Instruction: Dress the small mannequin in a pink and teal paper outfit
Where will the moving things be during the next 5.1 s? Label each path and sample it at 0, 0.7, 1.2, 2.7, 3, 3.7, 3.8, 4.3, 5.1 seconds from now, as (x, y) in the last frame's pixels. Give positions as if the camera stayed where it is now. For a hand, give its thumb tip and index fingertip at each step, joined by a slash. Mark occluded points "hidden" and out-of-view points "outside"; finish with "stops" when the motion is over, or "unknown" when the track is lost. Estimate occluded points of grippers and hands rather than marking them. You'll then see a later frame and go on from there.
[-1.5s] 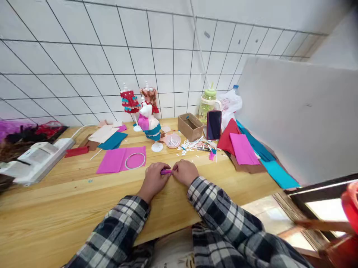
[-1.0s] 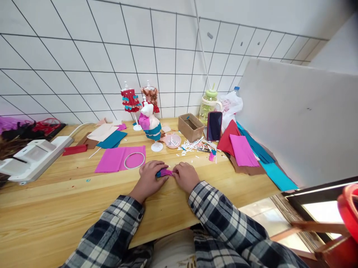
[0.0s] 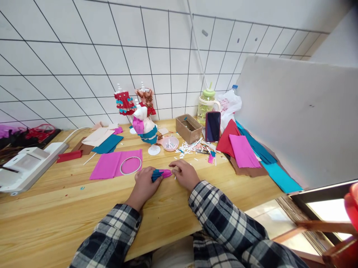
pleated pink and teal paper piece: (161, 174) (169, 172) (163, 167) (166, 181) (166, 182) (168, 182) (169, 186) (165, 209) (127, 198)
left hand: (162, 175)/(159, 173) (168, 172)/(169, 173) (164, 168)/(163, 169) (171, 175)/(170, 175) (172, 176)/(170, 176) (168, 180)/(165, 169) (166, 185)/(165, 176) (159, 202)/(161, 196) (123, 196)/(128, 192)
right hand: (175, 169)/(169, 165) (170, 171)/(169, 171) (169, 172)/(168, 160) (169, 174)/(170, 170) (170, 174)/(173, 174) (169, 174)/(169, 173) (168, 177)/(170, 177) (172, 198)/(170, 186) (128, 193)/(131, 190)

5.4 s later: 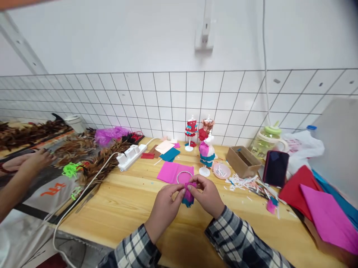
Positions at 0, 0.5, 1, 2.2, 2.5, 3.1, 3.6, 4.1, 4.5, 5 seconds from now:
pleated pink and teal paper piece: (189, 194) (229, 170) (236, 167) (228, 179) (228, 177) (226, 179) (230, 181) (228, 178) (228, 183) (228, 179)
small white mannequin with teal paper skirt: (208, 153) (208, 153) (209, 152) (219, 187) (219, 184) (220, 185) (223, 191) (221, 184) (217, 188) (214, 182)
left hand: (185, 191)/(187, 186) (208, 147)/(204, 130) (218, 140)/(217, 134) (230, 155)/(226, 154) (229, 155)/(225, 152) (230, 154)/(227, 152) (234, 156)/(229, 154) (228, 161)/(223, 152) (233, 162)/(228, 156) (229, 160)/(221, 150)
right hand: (188, 186)/(189, 185) (231, 162)/(229, 163) (236, 159)/(234, 159) (232, 171)/(233, 168) (231, 168)/(232, 168) (226, 168)/(227, 166) (226, 168)/(229, 164) (224, 167)/(223, 165) (227, 169)/(224, 170) (227, 168)/(225, 168)

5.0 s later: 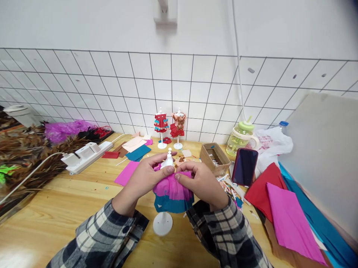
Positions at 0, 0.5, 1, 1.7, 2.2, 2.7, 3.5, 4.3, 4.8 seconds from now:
pleated pink and teal paper piece: (174, 191) (170, 188) (169, 188) (169, 188) (167, 191) (165, 194) (173, 203) (173, 195) (173, 197)
small white mannequin with teal paper skirt: (168, 191) (167, 192) (168, 192) (168, 197) (167, 197) (167, 198) (169, 202) stops
left hand: (176, 167)/(177, 153) (174, 165)/(174, 155) (174, 163)/(172, 153) (170, 161)/(174, 154) (172, 161)/(174, 157) (170, 169)/(174, 155) (171, 183)/(175, 158) (173, 180)/(173, 163) (174, 181)/(172, 166)
right hand: (177, 176)/(174, 177) (168, 178)/(170, 174) (171, 173)/(171, 172) (171, 173)/(172, 165) (170, 171)/(170, 173) (173, 171)/(171, 175) (173, 187)/(174, 182) (177, 176)/(179, 175) (174, 177)/(176, 174)

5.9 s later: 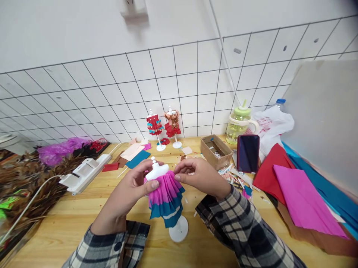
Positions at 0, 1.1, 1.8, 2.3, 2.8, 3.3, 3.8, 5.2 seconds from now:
pleated pink and teal paper piece: (166, 193) (152, 225) (152, 224) (160, 223) (158, 193) (160, 207) (166, 191) (148, 178)
small white mannequin with teal paper skirt: (166, 195) (149, 218) (149, 219) (157, 216) (157, 190) (159, 202) (160, 188) (145, 180)
left hand: (159, 182)/(162, 164) (132, 218)/(139, 203) (133, 223)/(138, 208) (144, 216)/(150, 203) (153, 183)/(151, 162) (151, 203)/(154, 172) (163, 192)/(156, 169) (148, 180)/(129, 166)
right hand: (174, 178)/(173, 175) (158, 211)/(155, 214) (154, 211)/(154, 211) (157, 208)/(162, 206) (160, 183)/(154, 171) (162, 187)/(161, 177) (171, 171)/(171, 172) (159, 178)/(165, 179)

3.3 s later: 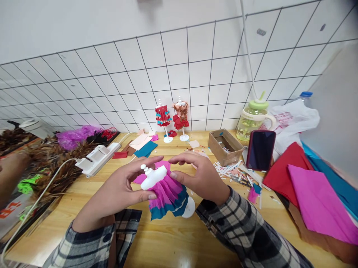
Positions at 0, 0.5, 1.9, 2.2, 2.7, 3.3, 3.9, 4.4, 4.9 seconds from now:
pleated pink and teal paper piece: (167, 195) (173, 180) (156, 166) (157, 168) (156, 170) (158, 173) (158, 171) (159, 172) (160, 172)
small white mannequin with teal paper skirt: (166, 190) (167, 177) (153, 168) (155, 169) (155, 169) (156, 171) stops
left hand: (158, 190)/(162, 161) (170, 181)/(164, 158) (156, 168)/(137, 153) (155, 169)/(136, 153) (153, 167)/(138, 153) (153, 166)/(142, 154) (153, 164)/(143, 153) (155, 165)/(143, 154) (157, 166)/(145, 155)
right hand: (169, 175)/(168, 166) (179, 161)/(178, 162) (167, 167)/(172, 169) (171, 167)/(173, 165) (169, 173)/(178, 143) (167, 175)/(162, 168) (166, 178)/(163, 170) (168, 179)/(165, 175) (167, 176)/(165, 178)

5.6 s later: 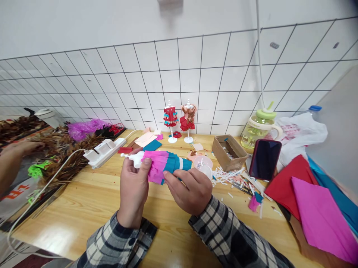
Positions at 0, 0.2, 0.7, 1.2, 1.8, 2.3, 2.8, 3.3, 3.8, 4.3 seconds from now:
pleated pink and teal paper piece: (159, 166) (156, 164) (158, 162) (161, 164) (168, 183) (166, 196) (164, 199) (164, 199) (166, 199) (168, 198)
small white mannequin with teal paper skirt: (161, 165) (158, 162) (158, 161) (161, 164) (170, 182) (172, 194) stops
left hand: (148, 157)/(142, 148) (141, 154)/(137, 146) (153, 159)/(137, 149) (159, 164)/(142, 153) unknown
right hand: (170, 181)/(166, 174) (172, 178)/(169, 176) (181, 159)/(176, 167) (170, 175)/(170, 168) (181, 183)/(182, 171) (196, 190)/(190, 190) (171, 202)/(169, 194) (167, 194)/(167, 195) (169, 200)/(168, 200) (172, 199)/(171, 200)

